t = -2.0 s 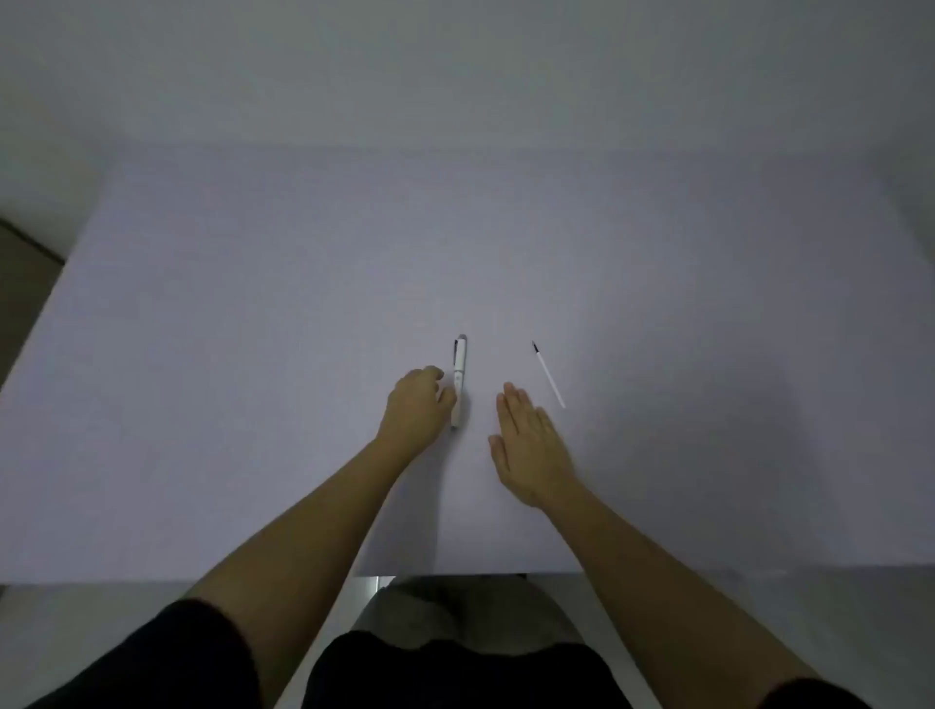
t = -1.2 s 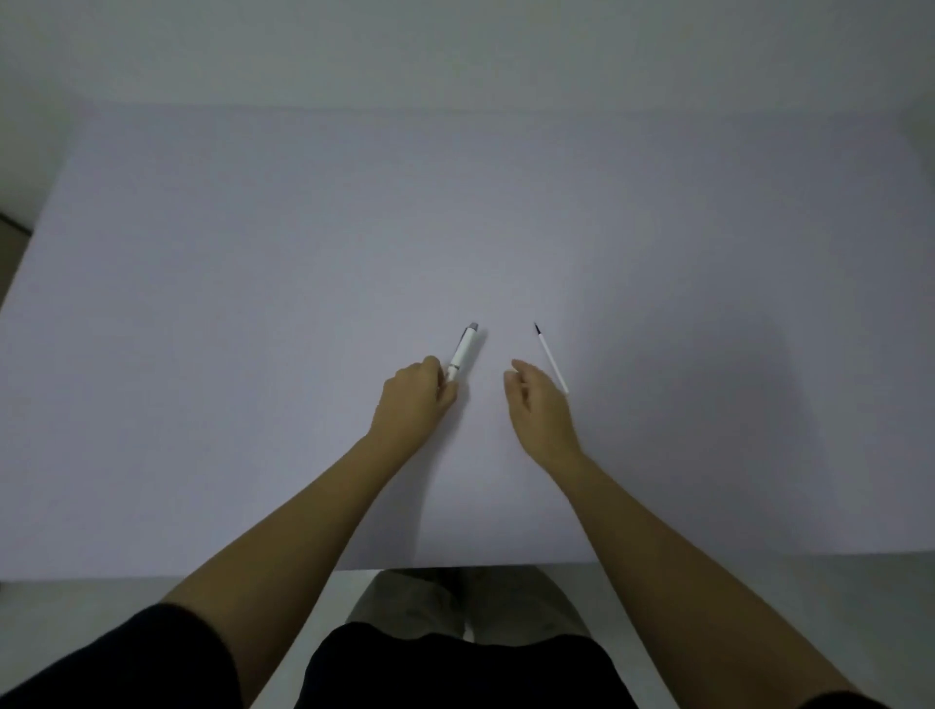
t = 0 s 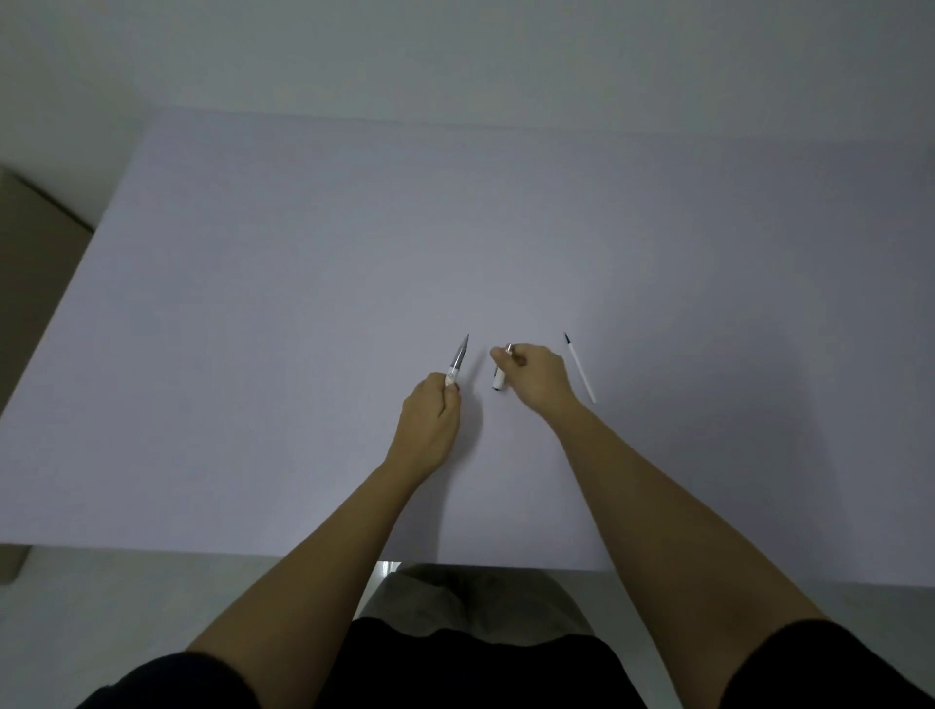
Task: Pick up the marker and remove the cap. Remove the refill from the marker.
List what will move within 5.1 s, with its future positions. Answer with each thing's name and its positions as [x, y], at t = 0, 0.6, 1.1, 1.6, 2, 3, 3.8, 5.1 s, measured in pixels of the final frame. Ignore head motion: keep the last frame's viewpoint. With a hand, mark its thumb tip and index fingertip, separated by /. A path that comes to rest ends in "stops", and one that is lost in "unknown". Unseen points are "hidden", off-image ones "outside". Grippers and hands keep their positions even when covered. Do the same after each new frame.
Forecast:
white pen barrel: [450, 380] [435, 365] [456, 363] [491, 360] [490, 364] [495, 361] [492, 359] [491, 367]
silver conical pen tip: [460, 352] [443, 339] [469, 335] [507, 342] [523, 332] [526, 334] [519, 332] [517, 338]
left hand: [449, 379]/[454, 402] [432, 364]/[439, 383] [457, 362]/[459, 388] [487, 360]/[495, 387] [502, 358]/[490, 373] [499, 356]/[493, 382] [493, 360]/[492, 385] [492, 370]/[489, 389]
right hand: [497, 348]/[505, 378] [481, 357]/[501, 347] [493, 329]/[489, 345] [509, 326]/[499, 340] [511, 321]/[500, 335] [513, 331]/[533, 304] [510, 333]/[503, 334] [507, 337]/[499, 336]

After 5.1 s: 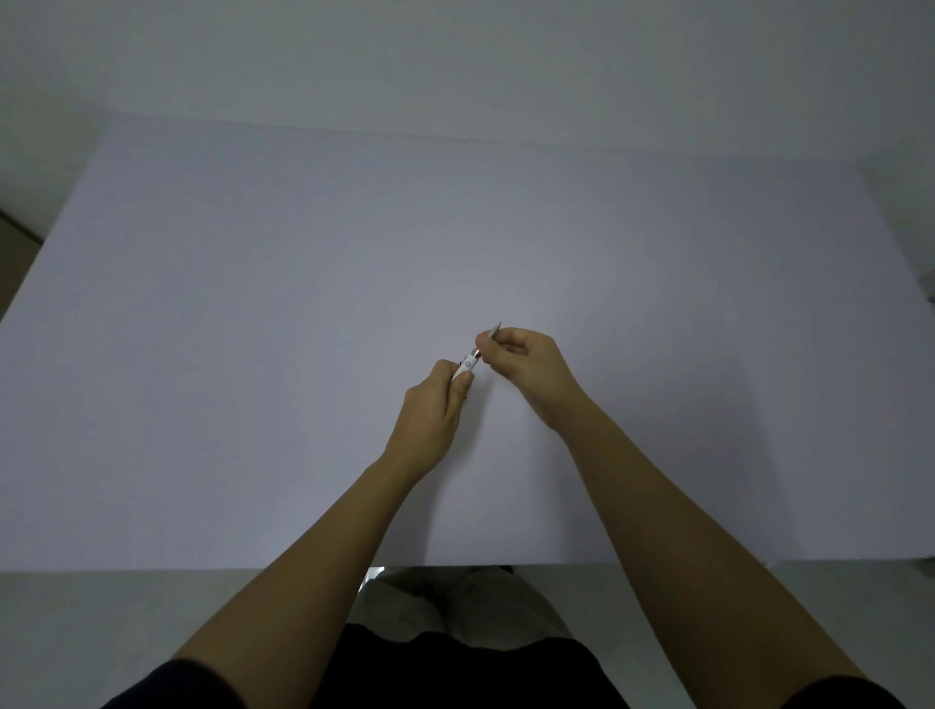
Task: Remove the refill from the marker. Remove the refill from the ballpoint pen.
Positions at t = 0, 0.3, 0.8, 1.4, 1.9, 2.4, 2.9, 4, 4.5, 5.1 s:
white pen barrel: [463, 368] [461, 367] [463, 368] [458, 361] [455, 356] [453, 361] [441, 349] [460, 364] [457, 355] [456, 346]
silver conical pen tip: [488, 339] [486, 336] [488, 337] [478, 330] [484, 311] [501, 298] [484, 374] stops
clear refill with black and yellow band: hidden hidden hidden hidden [467, 336] [466, 339] [447, 328] [473, 330] [519, 370] [508, 352]
left hand: [464, 371]/[462, 390] [464, 369]/[463, 392] [463, 371]/[462, 392] [459, 363]/[460, 388] [453, 360]/[455, 383] [447, 364]/[451, 389] [435, 352]/[445, 372] [455, 369]/[459, 393] [455, 357]/[457, 381] [456, 348]/[456, 373]
right hand: [478, 339]/[470, 338] [474, 340]/[469, 338] [472, 339]/[469, 330] [473, 331]/[462, 332] [481, 313]/[476, 302] [503, 301]/[500, 285] [478, 376]/[489, 374] [489, 295]/[485, 292] [503, 346]/[510, 346] [506, 353]/[515, 355]

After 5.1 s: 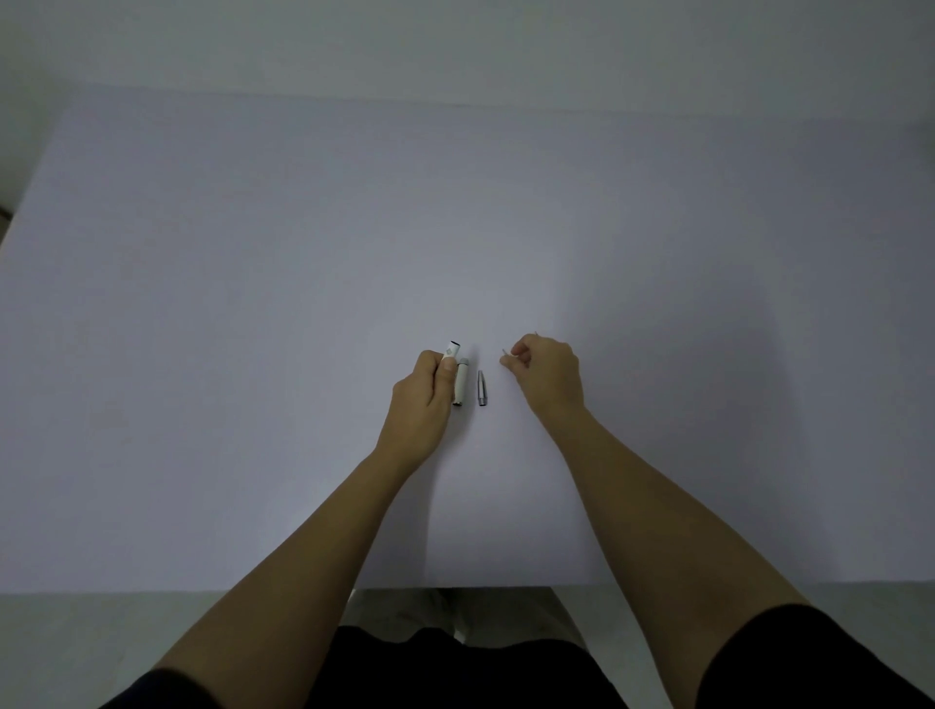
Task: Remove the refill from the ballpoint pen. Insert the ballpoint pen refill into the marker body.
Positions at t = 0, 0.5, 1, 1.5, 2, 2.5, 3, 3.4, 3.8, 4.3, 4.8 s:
white pen barrel: [449, 354] [463, 350] [467, 360] [476, 363] [476, 357] [465, 351] [439, 346] [433, 351] [442, 359] stops
silver conical pen tip: [482, 389] [482, 389] [482, 389] [482, 389] [482, 389] [482, 389] [481, 396] [489, 350] [506, 308] [502, 311] [476, 333]
clear refill with black and yellow band: [508, 357] [523, 385] stops
white refill with black tip: hidden [548, 361] [545, 318] [526, 315] [501, 337] [487, 332] [457, 324] [450, 328] [462, 340] [465, 343] hidden
left hand: [448, 358]/[450, 383] [461, 354]/[462, 382] [466, 362]/[461, 391] [474, 368]/[475, 387] [478, 360]/[484, 371] [458, 353]/[467, 368] [431, 347]/[442, 358] [424, 354]/[434, 367] [432, 363]/[441, 379] [437, 364]/[447, 378] [442, 358]/[451, 370]
right hand: [506, 355]/[516, 355] [544, 366]/[555, 363] [546, 320]/[545, 315] [535, 310]/[534, 302] [509, 330]/[505, 310] [490, 323]/[480, 319] [472, 374]/[489, 363] [490, 347]/[489, 339] [519, 303]/[522, 295] [514, 305]/[516, 297] [479, 328]/[481, 320]

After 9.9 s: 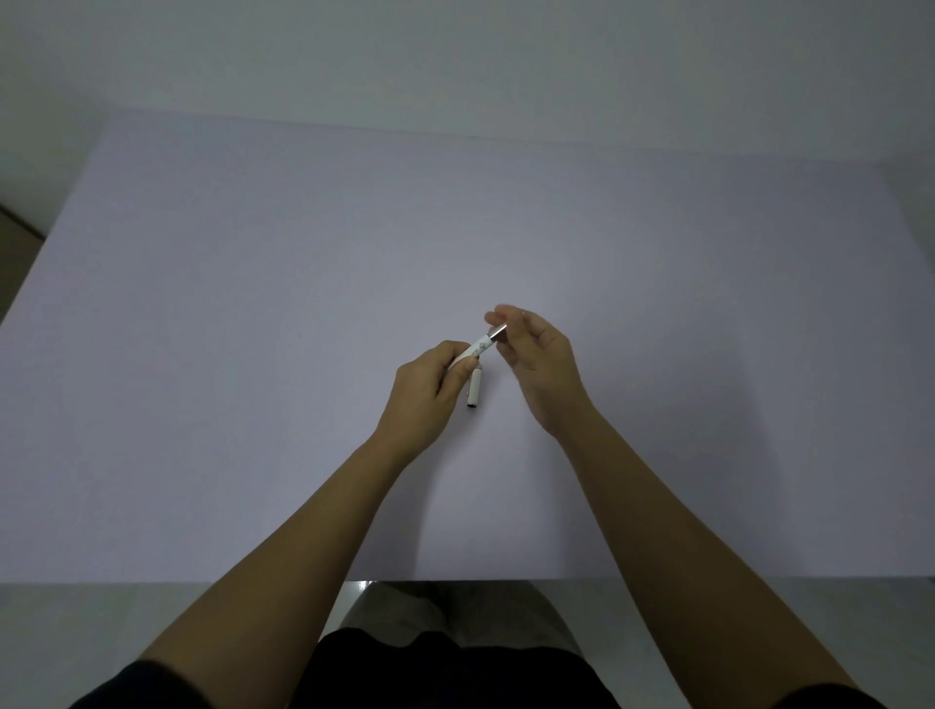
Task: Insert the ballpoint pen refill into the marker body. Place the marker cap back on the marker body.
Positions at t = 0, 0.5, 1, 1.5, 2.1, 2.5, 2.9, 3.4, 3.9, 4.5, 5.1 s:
white pen barrel: [470, 352] [466, 356] [458, 352] [424, 341] [430, 363] [435, 359] [435, 358] [442, 359] [459, 381] [490, 391] [491, 383]
white pen cap: [475, 386] [475, 386] [475, 386] [475, 381] [510, 305] [503, 302] [478, 319] [478, 327] [478, 347] [497, 357] [486, 351]
silver conical pen tip: [501, 330] [498, 334] [489, 328] [456, 307] [464, 335] [468, 331] [462, 336] hidden hidden hidden hidden
left hand: [469, 353]/[476, 359] [468, 357]/[473, 366] [455, 354]/[455, 368] [425, 343]/[430, 352] [434, 361]/[435, 372] [440, 355]/[440, 367] [439, 356]/[441, 367] [444, 359]/[445, 371] [459, 382]/[463, 382] [487, 394]/[476, 417] [490, 383]/[480, 395]
right hand: [506, 320]/[490, 317] [503, 325]/[489, 331] [486, 316]/[474, 324] [463, 376]/[483, 371] [499, 298]/[504, 301] [497, 294]/[498, 295] [490, 298]/[481, 306] [491, 309]/[479, 318] [484, 320]/[476, 327] [558, 388]/[564, 366] [570, 399]/[574, 373]

